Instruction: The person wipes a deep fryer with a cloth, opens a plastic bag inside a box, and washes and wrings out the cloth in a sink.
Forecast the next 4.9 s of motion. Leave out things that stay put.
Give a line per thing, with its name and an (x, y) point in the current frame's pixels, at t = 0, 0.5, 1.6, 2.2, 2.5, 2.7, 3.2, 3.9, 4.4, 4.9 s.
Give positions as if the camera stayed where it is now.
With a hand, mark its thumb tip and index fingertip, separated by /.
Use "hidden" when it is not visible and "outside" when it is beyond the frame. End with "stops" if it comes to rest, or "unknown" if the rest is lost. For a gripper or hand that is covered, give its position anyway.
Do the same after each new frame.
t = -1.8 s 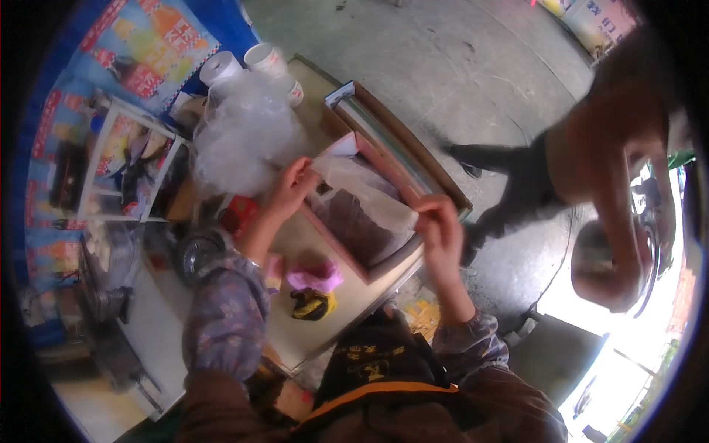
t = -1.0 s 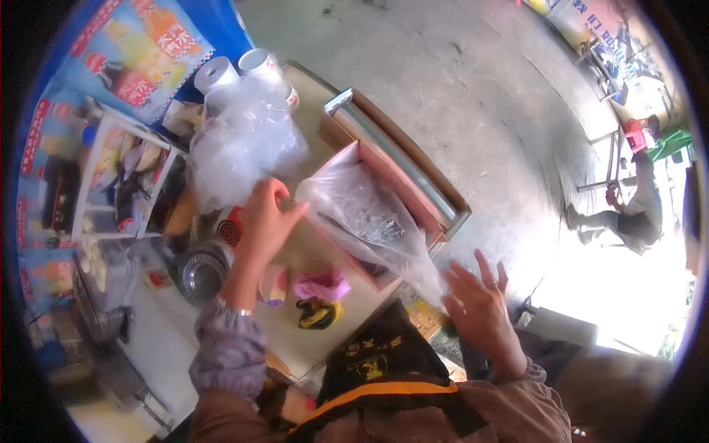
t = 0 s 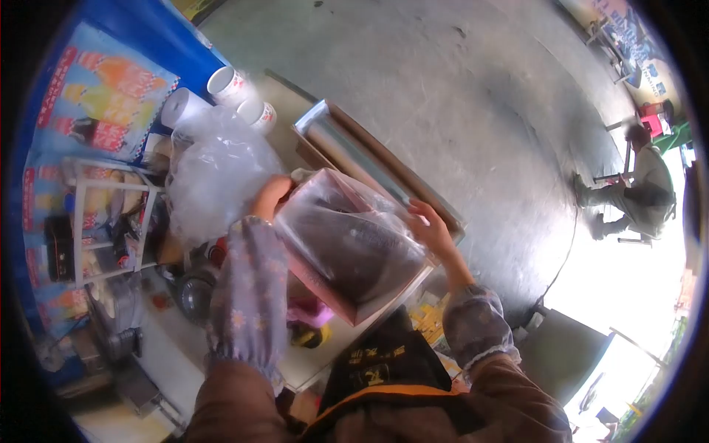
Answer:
pink cardboard box: (350, 246) (350, 246) (344, 253) (345, 251) (348, 247) (351, 245) (347, 249) (351, 234) (361, 225) (361, 225)
clear plastic bag of sunflower seeds: (350, 235) (340, 239) (344, 243) (344, 248) (346, 245) (349, 244) (345, 249) (345, 237) (351, 231) (351, 231)
pink cloth: (310, 313) (310, 313) (310, 313) (310, 313) (310, 313) (310, 313) (310, 313) (310, 313) (293, 315) (297, 305)
yellow and black cloth: (309, 334) (309, 334) (309, 334) (309, 334) (309, 334) (309, 334) (309, 334) (309, 334) (302, 332) (280, 382)
left hand: (294, 180)/(294, 188) (260, 242)/(264, 226) (267, 261)/(278, 251) (325, 310)/(325, 304) (323, 303)/(324, 298) (321, 292)/(323, 286) (251, 225)/(264, 222) (244, 233)/(254, 226) (319, 344)/(303, 335) (275, 383)/(270, 377)
right hand: (412, 218)/(409, 207) (415, 305)/(406, 299) (419, 279)/(429, 261) (373, 336)/(370, 324) (384, 322)/(382, 314) (392, 298)/(391, 288) (422, 268)/(405, 267) (416, 258)/(411, 250) (309, 335)/(296, 322) (310, 313)/(301, 301)

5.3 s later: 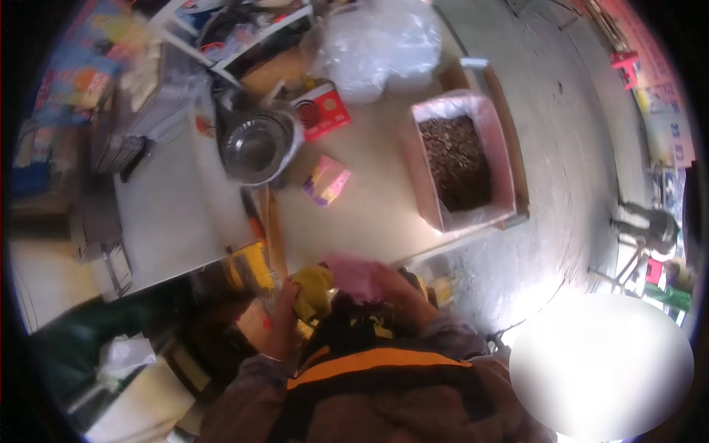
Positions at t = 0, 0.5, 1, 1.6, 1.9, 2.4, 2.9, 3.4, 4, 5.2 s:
pink cloth: (354, 277) (490, 341) (497, 407) (502, 429) outside outside outside outside outside outside
yellow and black cloth: (311, 291) (444, 352) (478, 434) outside outside outside outside outside outside outside
left hand: (295, 285)/(300, 276) (405, 309)/(412, 307) (486, 386)/(488, 375) (484, 426)/(485, 415) (474, 428)/(474, 420) outside outside outside outside outside
right hand: (356, 288)/(353, 281) (476, 323)/(458, 314) (478, 404)/(479, 394) (482, 426)/(486, 419) outside outside outside outside outside outside

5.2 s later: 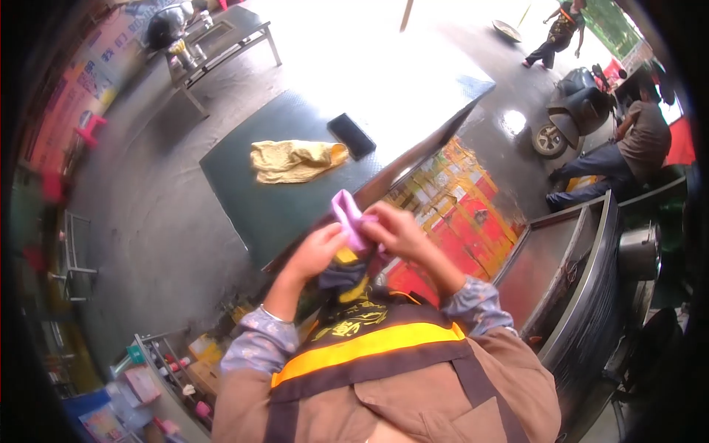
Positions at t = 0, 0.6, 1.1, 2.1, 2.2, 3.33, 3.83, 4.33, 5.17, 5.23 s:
pink cloth: (350, 218) (420, 106) (432, 71) (432, 71) (432, 71) (432, 71) (432, 71) hidden hidden hidden
yellow and black cloth: (345, 271) (300, 296) (321, 334) (249, 407) (257, 411) (129, 318) (101, 307) (89, 304) (74, 329) (72, 331)
pale yellow cloth: (297, 161) (297, 161) (285, 160) (227, 346) (228, 344) (127, 265) (124, 245) (100, 278) (80, 312) (83, 302)
left hand: (345, 234)/(352, 232) (273, 273)/(286, 272) (289, 333)/(297, 327) (252, 417)/(254, 411) (267, 416)/(261, 416) (123, 325)/(126, 324) (97, 313)/(100, 312) (86, 311)/(88, 311) (73, 335)/(76, 336) (71, 338)/(74, 337)
right hand: (368, 226)/(369, 217) (432, 90)/(429, 88) (320, 163)/(314, 154) (208, 343)/(216, 344) (223, 344)/(220, 338) (119, 268)/(122, 264) (122, 234)/(120, 233) (125, 214)/(128, 211) (72, 298)/(74, 299) (75, 291)/(76, 292)

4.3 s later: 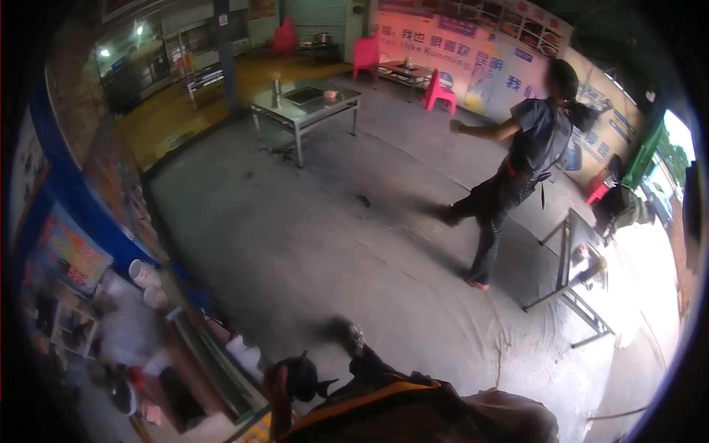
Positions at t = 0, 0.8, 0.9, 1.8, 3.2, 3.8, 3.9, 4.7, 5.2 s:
yellow and black cloth: (302, 378) (205, 218) (198, 204) (168, 146) (143, 116) (132, 107) (130, 106) (107, 120) (90, 131)
pale yellow cloth: (334, 321) (233, 180) (249, 179) (199, 106) (161, 109) (161, 100) (161, 99) (103, 122) (85, 135)
left hand: (282, 368)/(282, 366) (191, 215)/(194, 218) (185, 201)/(189, 205) (161, 145)/(164, 147) (137, 117)/(138, 119) (130, 108)/(130, 110) (127, 107)/(127, 109) (106, 120)/(105, 123) (88, 133)/(88, 134)
right hand: (466, 371)/(468, 369) (258, 175)/(259, 177) (271, 177)/(271, 177) (202, 119)/(202, 120) (172, 105)/(172, 106) (166, 104)/(168, 104) (160, 103)/(162, 104) (105, 124)/(105, 126) (86, 139)/(87, 141)

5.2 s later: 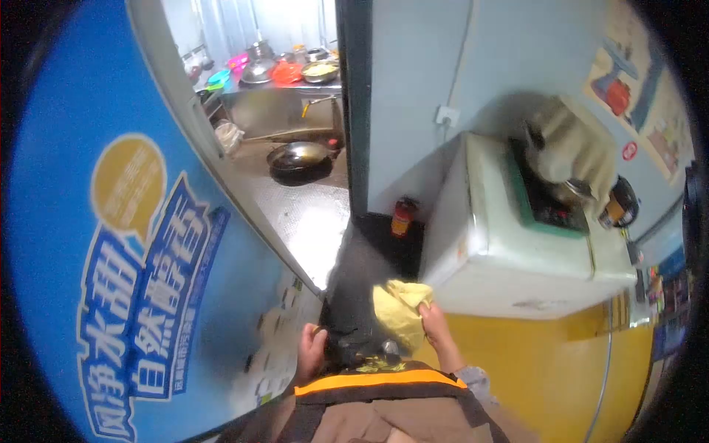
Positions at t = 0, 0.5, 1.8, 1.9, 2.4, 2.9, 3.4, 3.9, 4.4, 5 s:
yellow and black cloth: (346, 352) (335, 265) (262, 161) (256, 164) (214, 148) (219, 125) (209, 111) (206, 93) (211, 69) (201, 58)
pale yellow cloth: (401, 310) (329, 224) (284, 123) (279, 124) (221, 142) (216, 123) (207, 114) (200, 96) (201, 99) (191, 106)
left hand: (322, 334)/(321, 336) (315, 249)/(314, 252) (242, 155)/(246, 158) (237, 156)/(240, 159) (218, 146)/(220, 147) (212, 123)/(216, 123) (203, 114)/(206, 115) (198, 97)/(201, 96) (196, 101)/(198, 102) (185, 108)/(186, 110)
right hand: (417, 306)/(413, 305) (339, 212)/(333, 216) (281, 114)/(279, 120) (277, 116)/(274, 121) (219, 129)/(217, 136) (220, 115)/(219, 121) (204, 101)/(203, 106) (205, 86)/(205, 89) (212, 62)/(213, 62) (201, 44)/(201, 45)

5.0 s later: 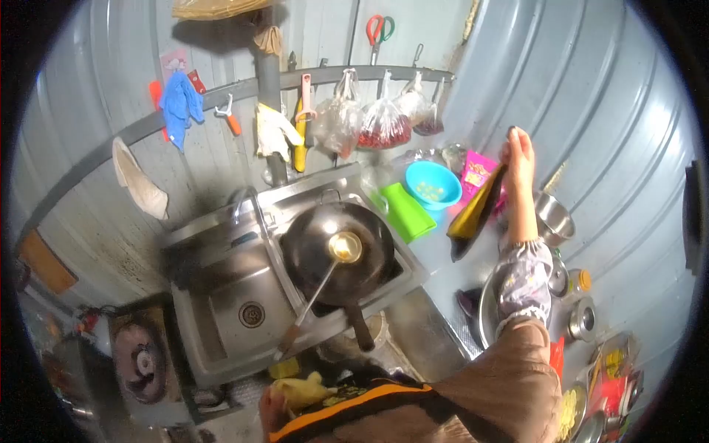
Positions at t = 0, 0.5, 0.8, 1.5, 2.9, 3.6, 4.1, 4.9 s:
yellow and black cloth: (475, 213) (385, 133) (357, 125) (344, 133) stops
pale yellow cloth: (301, 391) (324, 376) (343, 368) (349, 357) (368, 342) (362, 360) outside (160, 426)
black wok with metal ladle: (338, 253) (338, 253) (338, 253) (338, 253) (334, 255) (332, 262) (256, 329) (124, 358)
left hand: (278, 392)/(281, 384) (312, 382)/(306, 379) (329, 378)/(330, 374) (339, 368)/(338, 367) (369, 337)/(361, 338) (369, 360)/(354, 359) outside (156, 423)/(158, 425)
right hand: (512, 131)/(509, 131) (392, 68)/(392, 69) (352, 65)/(351, 66) (349, 70)/(350, 70) (360, 301)/(358, 323) (342, 331)/(347, 345) outside/(279, 433) (148, 410)/(151, 415)

